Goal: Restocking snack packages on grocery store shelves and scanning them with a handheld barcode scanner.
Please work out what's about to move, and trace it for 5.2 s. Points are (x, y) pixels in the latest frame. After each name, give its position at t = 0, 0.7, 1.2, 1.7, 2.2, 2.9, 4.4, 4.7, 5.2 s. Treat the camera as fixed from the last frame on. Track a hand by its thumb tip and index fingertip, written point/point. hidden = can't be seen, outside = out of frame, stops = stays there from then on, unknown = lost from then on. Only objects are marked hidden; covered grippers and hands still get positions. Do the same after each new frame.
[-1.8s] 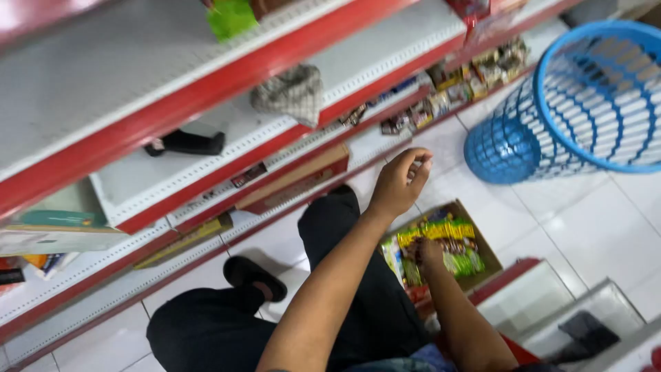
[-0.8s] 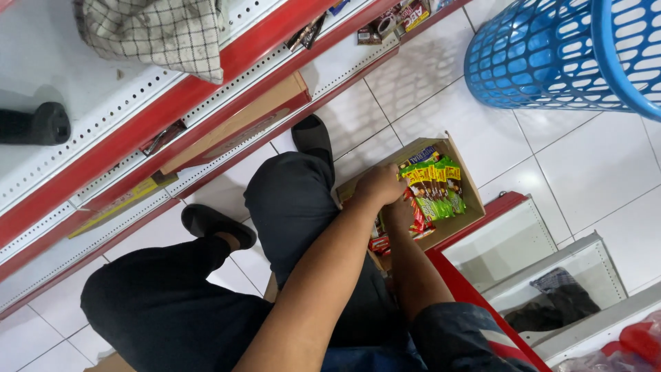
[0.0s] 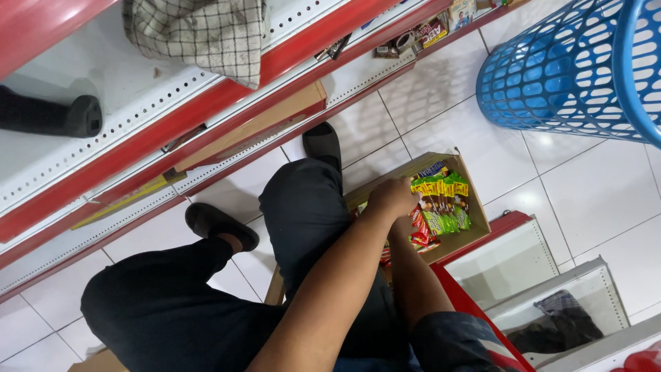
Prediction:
checkered cloth: (198, 35) (198, 35) (147, 2) (132, 168) (188, 278) (132, 283) (202, 231) (188, 299) (277, 243)
green biscuit packet: hidden (403, 178) (175, 240) (181, 231) (180, 210) (163, 227) (188, 237) (183, 238) (240, 233)
left hand: (420, 195)/(406, 180) (373, 167)/(360, 143) (148, 236)/(180, 215) (104, 240)/(183, 192) (152, 215)/(194, 193) (109, 242)/(177, 202) (183, 223)/(186, 209) (166, 223)/(183, 202) (257, 245)/(225, 227)
right hand: (386, 203)/(396, 198) (406, 175)/(412, 174) (148, 42)/outside (172, 168)/(142, 151) (224, 284)/(201, 273) (169, 285)/(153, 262) (235, 200)/(228, 174) (234, 211)/(225, 195) (331, 163)/(344, 134)

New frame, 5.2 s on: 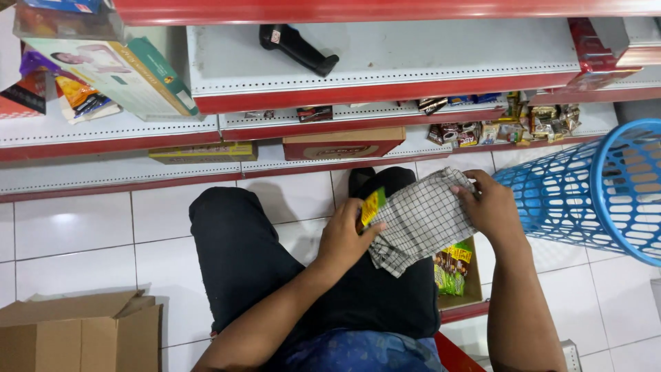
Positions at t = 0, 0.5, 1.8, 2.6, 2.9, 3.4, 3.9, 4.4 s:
checkered cloth: (421, 220) (426, 219) (433, 172) (451, 61) stops
black barcode scanner: (296, 49) (296, 49) (296, 49) (275, 50) (288, 71) (319, 181) (278, 76) (244, 56)
green biscuit packet: (371, 209) (394, 230) (306, 210) (287, 180) (286, 176) (294, 180) (289, 177) (302, 171)
left hand: (382, 221)/(359, 200) (402, 249)/(389, 223) (303, 178)/(315, 185) (273, 168)/(287, 157) (271, 167)/(284, 156) (282, 166)/(297, 160) (287, 172)/(276, 161) (299, 180)/(296, 166)
right hand: (453, 189)/(466, 175) (465, 192)/(473, 190) (451, 179)/(460, 168) (305, 73)/(300, 27) (323, 100)/(319, 61) (351, 198)/(338, 168) (307, 105)/(312, 62) (273, 77)/(284, 37)

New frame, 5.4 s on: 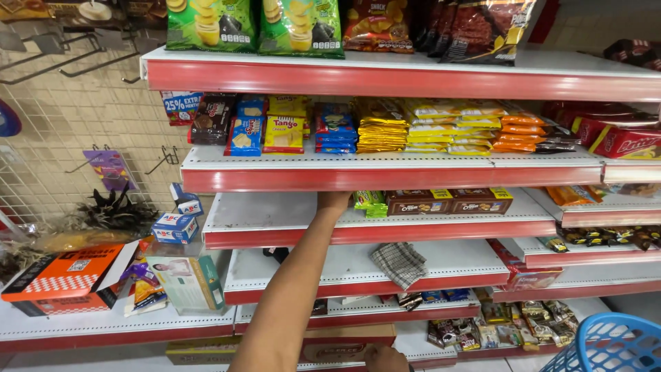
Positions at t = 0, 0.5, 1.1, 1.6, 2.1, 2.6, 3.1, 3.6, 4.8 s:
left hand: (357, 183)/(349, 178) (372, 190)/(362, 177) (379, 193)/(367, 179) (368, 185)/(359, 176) (363, 195)/(364, 189) (354, 236)/(347, 218) (347, 249)/(347, 222) (350, 247)/(347, 219) outside
right hand: (370, 350)/(373, 350) (397, 279)/(399, 270) (369, 248)/(394, 221) (372, 246)/(396, 222) (368, 246)/(395, 221) (363, 250)/(393, 224) (361, 248)/(391, 222) (361, 247)/(392, 219) outside

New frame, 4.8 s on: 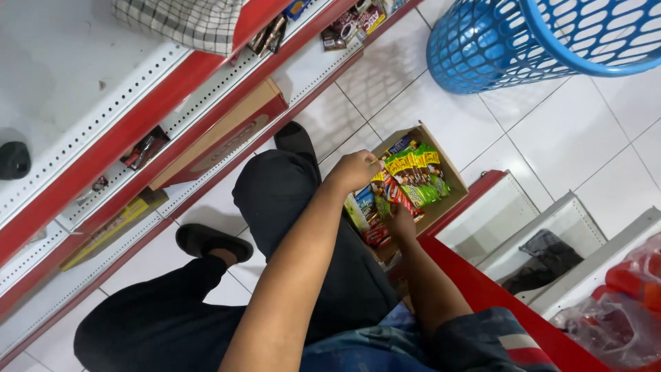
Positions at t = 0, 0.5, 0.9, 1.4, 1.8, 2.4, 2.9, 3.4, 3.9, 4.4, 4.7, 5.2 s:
checkered cloth: (181, 21) (181, 21) (181, 21) (181, 21) (181, 21) outside (157, 219) (239, 232) (181, 244) (178, 18) (181, 10) (181, 10)
black barcode scanner: (12, 160) (12, 160) (12, 160) (12, 160) (12, 160) (12, 160) (12, 160) (12, 160) (12, 160) (12, 160) (12, 160) (22, 176)
green biscuit packet: hidden hidden hidden (379, 207) (240, 166) (188, 230) (207, 236) (209, 228) (186, 253) (195, 232) (182, 233) (172, 233)
left hand: (384, 165)/(374, 159) (387, 172)/(376, 170) (387, 175)/(375, 167) (376, 174)/(363, 169) (243, 167)/(228, 149) (175, 225)/(184, 210) (163, 227)/(190, 204) (180, 218)/(207, 207) (112, 264)/(169, 211) (170, 222)/(185, 209) (158, 230)/(165, 214) (164, 228)/(166, 213)
right hand: (388, 213)/(393, 210) (377, 221)/(380, 218) (368, 215)/(371, 214) (379, 203)/(380, 200) (277, 196)/(282, 183) (184, 25)/outside (188, 220)/(156, 208) (224, 229)/(227, 223) (188, 268)/(152, 254) (162, 74)/(121, 42) (54, 127)/(10, 60) (94, 187)/(26, 147)

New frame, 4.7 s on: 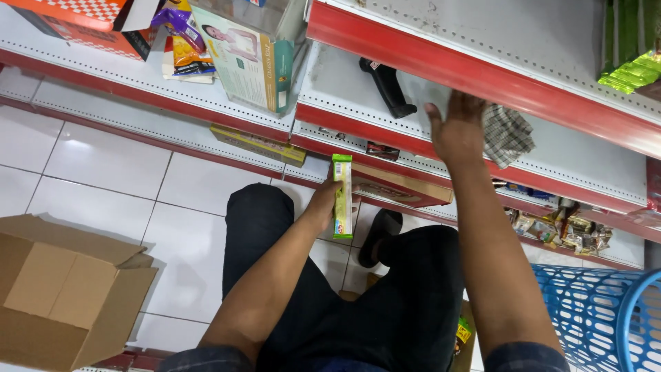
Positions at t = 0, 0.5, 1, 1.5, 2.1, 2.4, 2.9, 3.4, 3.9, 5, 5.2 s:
black barcode scanner: (387, 87) (403, 110) (385, 209) (412, 105) (404, 84) stops
green biscuit packet: (342, 196) (345, 191) (352, 191) (352, 193) (366, 201) (413, 188) (621, 40) (624, 30) (634, 46) outside outside
left hand: (339, 180)/(345, 174) (352, 186)/(354, 178) (356, 195)/(356, 186) (358, 191)/(349, 190) (366, 201)/(364, 198) (403, 215)/(404, 185) (652, 14)/(638, 1) outside outside outside outside
right hand: (425, 104)/(464, 71) (407, 149)/(426, 106) (394, 233)/(396, 205) (408, 137)/(431, 104) (428, 119)/(439, 99) (507, 114)/(537, 85) (500, 97)/(543, 73) (486, 100)/(553, 65) (494, 96)/(546, 62) (492, 102)/(535, 75) (499, 101)/(538, 78)

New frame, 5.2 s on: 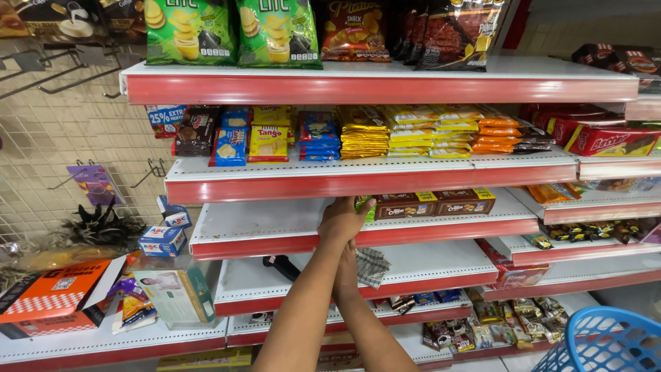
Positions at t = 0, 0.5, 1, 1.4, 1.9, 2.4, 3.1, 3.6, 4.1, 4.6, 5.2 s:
checkered cloth: (371, 267) (371, 267) (371, 267) (371, 267) (371, 267) (371, 267) (371, 267) (340, 262) (268, 353) outside outside
green biscuit packet: hidden hidden hidden hidden hidden hidden (352, 345) outside outside outside outside
left hand: (374, 201)/(357, 190) (325, 251)/(313, 227) (351, 304)/(348, 274) outside outside outside (347, 341)/(369, 344) (245, 370)/(268, 371) outside outside (235, 371)/outside
right hand: (315, 252)/(326, 234) (323, 258)/(325, 230) outside outside outside outside outside/(354, 359) (321, 273)/(331, 250) (281, 368)/(266, 339) outside outside

